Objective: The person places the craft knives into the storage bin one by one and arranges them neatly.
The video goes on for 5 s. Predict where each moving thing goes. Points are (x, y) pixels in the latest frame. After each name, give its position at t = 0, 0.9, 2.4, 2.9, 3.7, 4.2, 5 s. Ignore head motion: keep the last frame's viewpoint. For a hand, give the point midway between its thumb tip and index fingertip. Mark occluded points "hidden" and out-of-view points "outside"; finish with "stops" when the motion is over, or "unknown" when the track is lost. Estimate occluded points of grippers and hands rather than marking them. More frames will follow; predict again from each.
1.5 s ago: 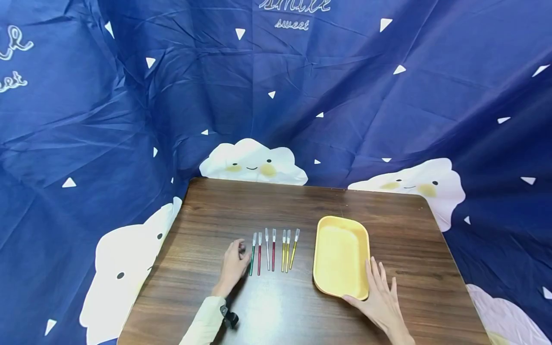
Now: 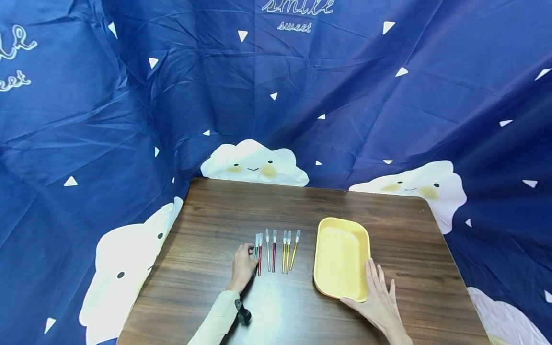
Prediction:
green craft knife: (256, 255) (257, 254) (261, 249) (285, 250) (327, 261) (340, 269) (344, 273)
left hand: (263, 252) (262, 252) (269, 246) (292, 246) (335, 258) (347, 265) (350, 270)

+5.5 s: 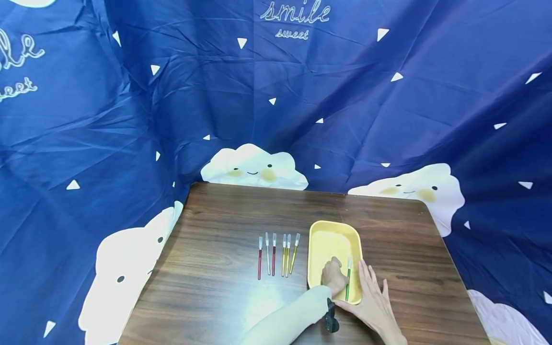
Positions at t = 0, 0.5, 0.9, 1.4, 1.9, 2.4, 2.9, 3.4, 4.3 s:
left hand: (350, 273) (347, 262) (333, 252) (307, 250) (283, 254) (270, 255) stops

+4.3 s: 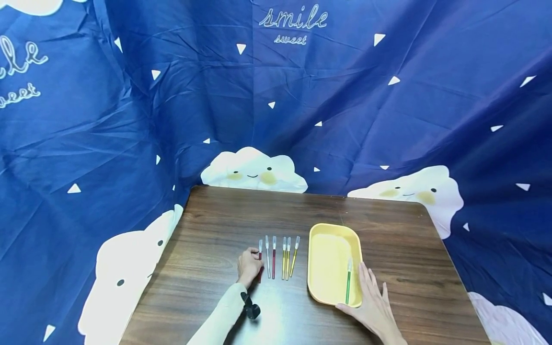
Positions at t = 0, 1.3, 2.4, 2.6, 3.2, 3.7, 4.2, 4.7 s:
red craft knife: (260, 261) (288, 253) (332, 271) (334, 273) (340, 279) (340, 280) (339, 281) (344, 280)
left hand: (266, 257) (295, 248) (338, 265) (340, 267) (346, 273) (344, 274) (345, 274) (350, 268)

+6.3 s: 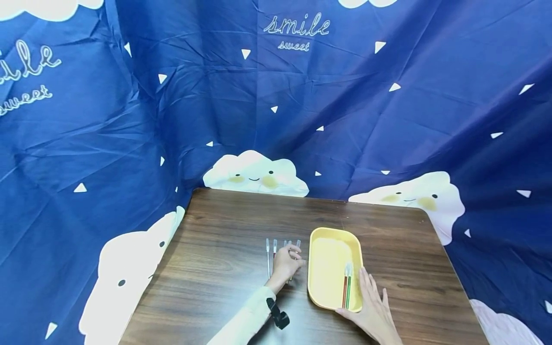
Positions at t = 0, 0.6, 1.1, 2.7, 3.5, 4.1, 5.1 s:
silver craft knife: (268, 260) (268, 260) (268, 260) hidden (271, 259) (278, 254) (324, 264)
left hand: (308, 258) (285, 259) (275, 261) unknown

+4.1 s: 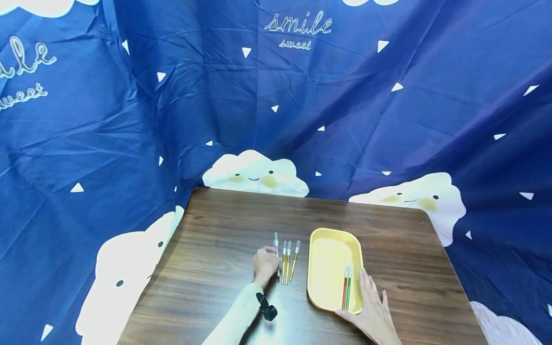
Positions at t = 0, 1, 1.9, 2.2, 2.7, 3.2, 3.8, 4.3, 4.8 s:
silver craft knife: (278, 255) (324, 265) (341, 283) stops
left hand: (285, 255) (331, 265) (343, 282) unknown

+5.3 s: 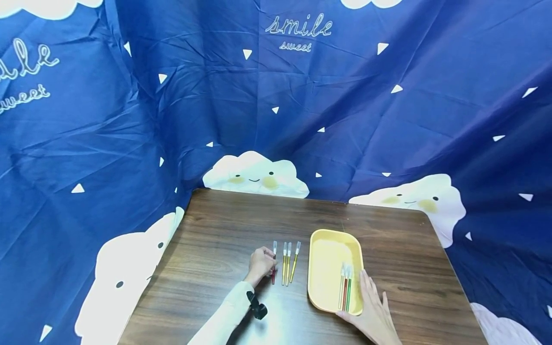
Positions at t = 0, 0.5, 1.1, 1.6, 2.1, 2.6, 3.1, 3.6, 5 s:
red craft knife: (274, 263) (274, 263) (274, 263) (273, 263) (274, 263) (283, 257) (301, 252) (323, 262) (339, 285)
left hand: (281, 259) (280, 259) (279, 261) (279, 262) (281, 261) (290, 255) (307, 250) (330, 259) (344, 282)

